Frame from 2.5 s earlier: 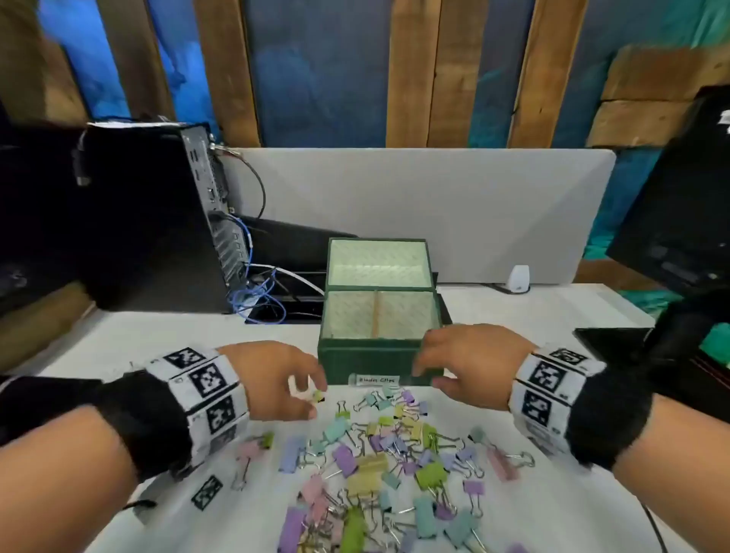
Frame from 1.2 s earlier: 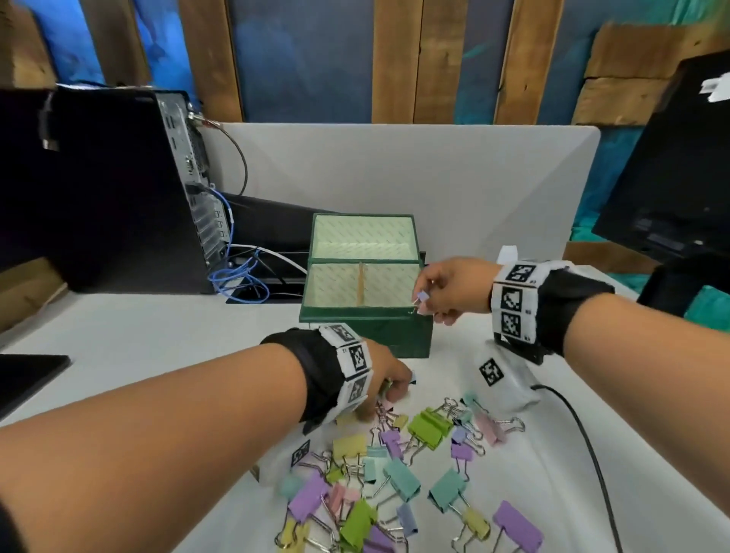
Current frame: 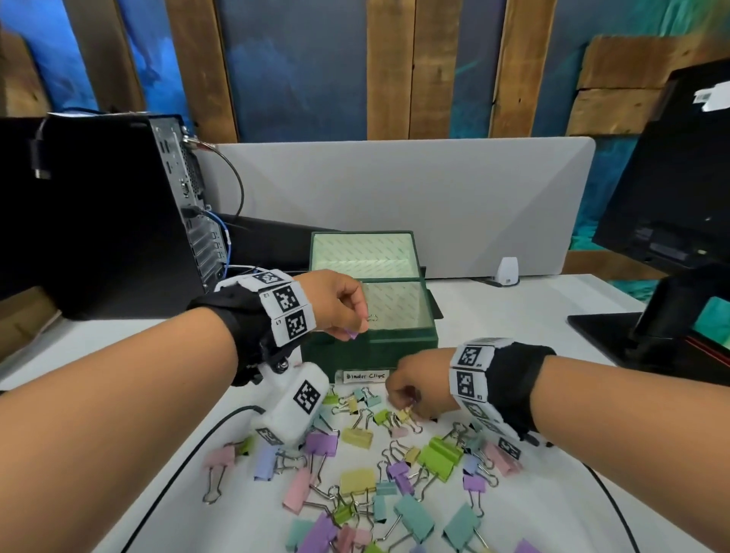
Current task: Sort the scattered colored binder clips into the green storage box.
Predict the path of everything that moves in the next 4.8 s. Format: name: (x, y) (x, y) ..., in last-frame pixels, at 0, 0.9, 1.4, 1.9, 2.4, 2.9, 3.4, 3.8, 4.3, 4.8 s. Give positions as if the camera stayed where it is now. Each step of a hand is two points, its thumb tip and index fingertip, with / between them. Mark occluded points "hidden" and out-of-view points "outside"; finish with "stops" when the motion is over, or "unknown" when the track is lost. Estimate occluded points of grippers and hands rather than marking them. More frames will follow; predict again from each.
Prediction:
lime green binder clip: (446, 450) (446, 450) (446, 450) (446, 450) (446, 450) (432, 440) (439, 442) stops
left hand: (368, 327)/(366, 319) (348, 387)/(366, 375) (352, 420)/(378, 397) (349, 416)/(359, 407) (354, 416)/(376, 396) (380, 308)/(387, 298) (374, 315)/(387, 300) (362, 405)/(384, 389) (353, 421)/(371, 408) (397, 299)/(400, 281)
right hand: (417, 411)/(403, 407) (392, 299)/(383, 290) (407, 438)/(373, 412) (395, 437)/(382, 425) (433, 432)/(384, 429) (433, 435)/(411, 427) (435, 350)/(428, 342) (401, 293)/(388, 288) (408, 318)/(391, 316) (451, 428)/(413, 414)

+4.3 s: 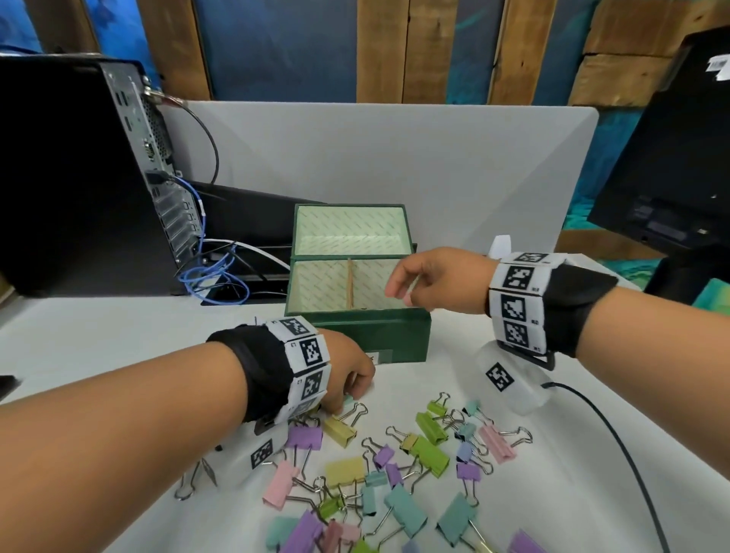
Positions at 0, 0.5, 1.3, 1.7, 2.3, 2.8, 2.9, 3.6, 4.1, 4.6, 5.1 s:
yellow binder clip: (339, 431) (339, 431) (345, 433) (351, 373) (307, 282) hidden hidden hidden hidden hidden hidden
lime green binder clip: (431, 428) (431, 428) (425, 408) (415, 345) (308, 301) hidden hidden hidden hidden hidden hidden
small yellow binder clip: hidden (306, 411) (306, 411) (306, 411) (306, 411) (306, 411) (306, 411) (306, 411) (306, 411) (306, 411) (320, 413)
left hand: (341, 407)/(359, 392) (389, 278)/(393, 258) (342, 439)/(361, 418) (351, 383)/(365, 367) (317, 286)/(319, 269) (249, 362)/(271, 338) (252, 366)/(279, 326) (263, 392)/(275, 372) (261, 397)/(271, 390) (262, 406)/(294, 385) (235, 425)/(286, 388)
right hand: (401, 298)/(383, 295) (444, 413)/(404, 398) (421, 423)/(404, 408) (414, 348)/(398, 345) (327, 264)/(322, 253) (328, 379)/(294, 374) (318, 385)/(268, 374) (337, 416)/(305, 395) (356, 392)/(340, 396) (352, 302)/(338, 296) (340, 432)/(323, 413)

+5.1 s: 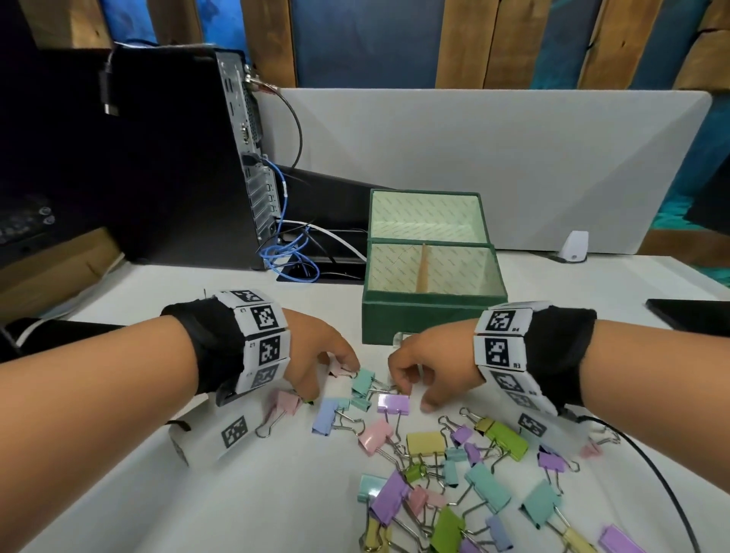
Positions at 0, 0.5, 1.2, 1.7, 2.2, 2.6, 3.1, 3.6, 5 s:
pink binder clip: (286, 402) (286, 402) (286, 402) (286, 402) (286, 402) (286, 402) (286, 402) (274, 394) hidden
purple binder clip: (394, 404) (394, 404) (394, 404) (394, 404) (394, 404) (394, 404) (394, 404) (416, 407) (425, 242)
teal binder clip: (363, 382) (363, 382) (363, 382) (389, 382) (448, 368) (492, 348) (400, 251) hidden hidden
left hand: (319, 389)/(362, 362) (316, 393)/(343, 383) (336, 384)/(346, 378) (329, 386)/(337, 390) (398, 307)/(391, 302) (464, 246)/(478, 241) (289, 342)/(310, 322) (274, 413)/(301, 397) (393, 248)/(406, 225)
right hand: (416, 407)/(398, 389) (425, 394)/(410, 383) (432, 293)/(425, 274) (399, 390)/(367, 390) (441, 389)/(433, 375) (492, 360)/(483, 354) (398, 262)/(382, 253) (423, 405)/(389, 394) (415, 250)/(412, 236)

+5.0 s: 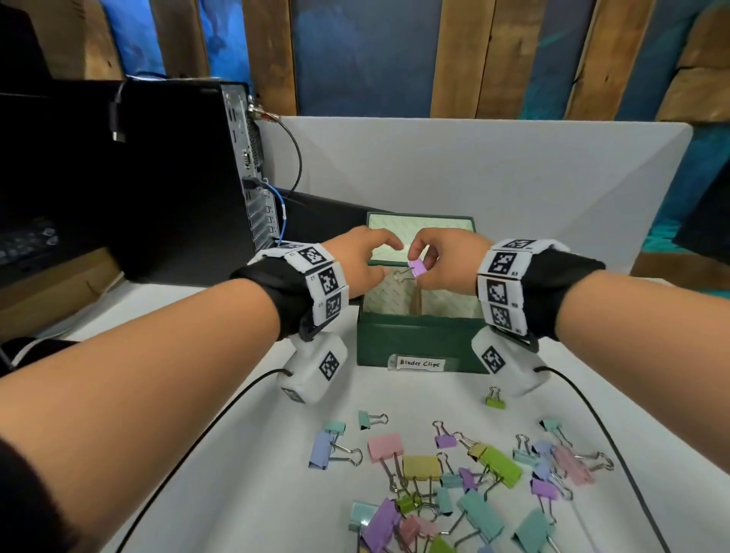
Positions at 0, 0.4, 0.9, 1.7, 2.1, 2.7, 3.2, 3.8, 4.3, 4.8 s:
pink binder clip: (571, 464) (571, 464) (571, 464) (571, 464) (571, 464) (571, 464) (571, 464) (546, 437) (564, 446) (579, 453)
small teal binder clip: (365, 420) (365, 420) (365, 420) (388, 427) (390, 420) (377, 401) (382, 397) (394, 403) (392, 399) hidden
small purple binder clip: (445, 440) (445, 440) (445, 440) (478, 440) (485, 434) (475, 281) hidden hidden hidden hidden
small blue binder clip: hidden hidden hidden hidden hidden (548, 474) (548, 474) (548, 474) (540, 470) (531, 447)
left hand: (388, 271)/(400, 248) (339, 398)/(365, 380) (346, 429)/(397, 412) (390, 430)/(423, 419) (385, 420)/(402, 412) (371, 407)/(391, 401) (374, 405)/(395, 398) (382, 413)/(431, 393) (388, 407)/(407, 398) (385, 400)/(396, 397)
right hand: (409, 273)/(407, 259) (404, 360)/(385, 348) (492, 449)/(426, 432) (470, 453)/(440, 436) (479, 439)/(456, 441) (461, 288)/(450, 282) (510, 350)/(506, 352) (532, 457)/(491, 410) (511, 453)/(466, 416) (522, 447)/(476, 430)

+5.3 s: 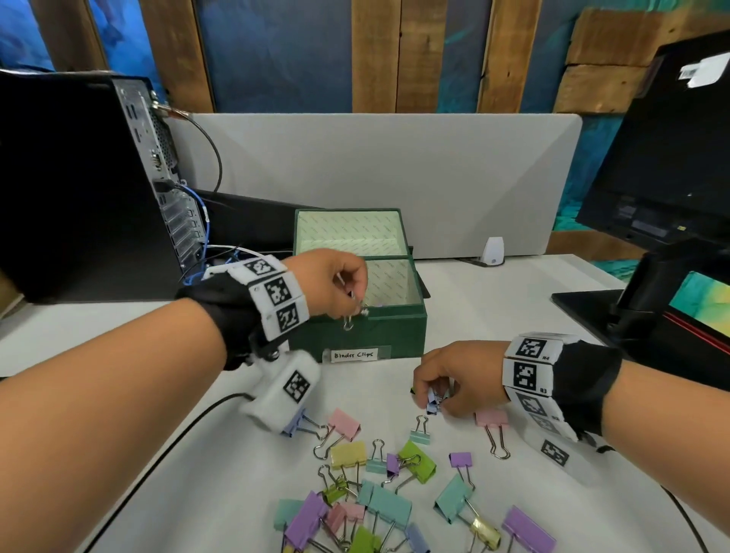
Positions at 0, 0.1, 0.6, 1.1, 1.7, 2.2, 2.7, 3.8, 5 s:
pink binder clip: (492, 417) (492, 417) (492, 417) (492, 417) (492, 417) (492, 417) (492, 417) (492, 417) (420, 403)
small lime green binder clip: hidden hidden (418, 387) (418, 387) (399, 409) (380, 431) hidden hidden hidden
small purple binder clip: (460, 459) (460, 459) (460, 459) (460, 459) (460, 459) (442, 457) (438, 438) (383, 282) hidden
small teal binder clip: (420, 437) (420, 437) (420, 437) (420, 437) (420, 437) (451, 435) (446, 433) hidden hidden
small blue binder clip: (432, 405) (433, 401) (438, 343) hidden hidden hidden hidden hidden hidden
small purple binder clip: (392, 464) (392, 464) (392, 464) (392, 464) (392, 464) (392, 464) (397, 473) (376, 353) hidden
left hand: (357, 309)/(362, 300) (375, 281)/(373, 270) (375, 340)/(384, 325) (407, 383)/(436, 371) (407, 406)/(418, 389) (380, 440)/(393, 434) (398, 470)/(421, 459) (374, 356)/(385, 352) (300, 449)/(315, 412)
right hand: (442, 404)/(415, 406) (441, 404)/(418, 403) (436, 361)/(425, 363) (399, 263)/(388, 256) (463, 466)/(397, 425) (439, 460)/(408, 436) (433, 451)/(424, 430) (386, 282)/(377, 272) (410, 417)/(405, 400)

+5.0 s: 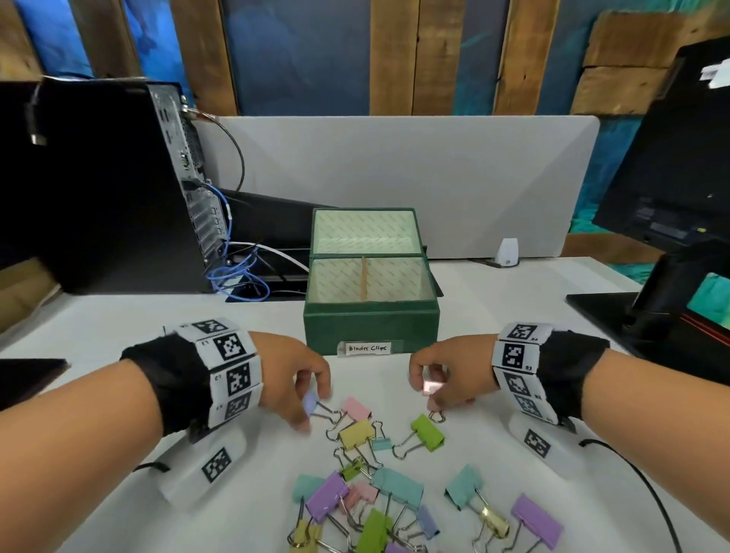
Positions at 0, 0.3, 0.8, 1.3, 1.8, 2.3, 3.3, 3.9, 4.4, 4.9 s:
blue binder clip: (310, 402) (311, 396) (331, 395) (330, 391) (314, 381) (312, 382) (320, 393) (307, 404) (296, 414) (320, 300)
pink binder clip: (356, 409) (356, 409) (356, 409) (354, 404) (337, 389) (333, 389) (342, 400) (327, 397) (317, 394) (325, 273)
yellow binder clip: (357, 433) (357, 433) (357, 433) (357, 433) (357, 433) (357, 433) (368, 430) (402, 391) (350, 290) hidden
lime green binder clip: (428, 432) (428, 432) (428, 432) (428, 432) (428, 432) (429, 416) hidden hidden hidden hidden
pink binder clip: (433, 387) (419, 385) (425, 377) (376, 304) hidden hidden hidden hidden hidden hidden
small teal binder clip: (381, 444) (381, 444) (381, 444) (381, 444) (381, 444) (399, 450) hidden (436, 421) stops
left hand: (316, 432)/(331, 400) (316, 425)/(332, 398) (346, 414)/(388, 390) (343, 414)/(366, 391) (328, 401)/(346, 378) (324, 399)/(338, 379) (336, 412)/(371, 382) (333, 411)/(348, 394) (334, 404)/(332, 391) (345, 289)/(341, 270)
right hand: (422, 407)/(418, 392) (409, 405)/(406, 390) (424, 390)/(414, 387) (377, 309)/(372, 305) (385, 343)/(366, 331) (434, 431)/(425, 418) (391, 444)/(345, 441) (409, 403)/(403, 387) (356, 279)/(352, 262) (424, 420)/(403, 400)

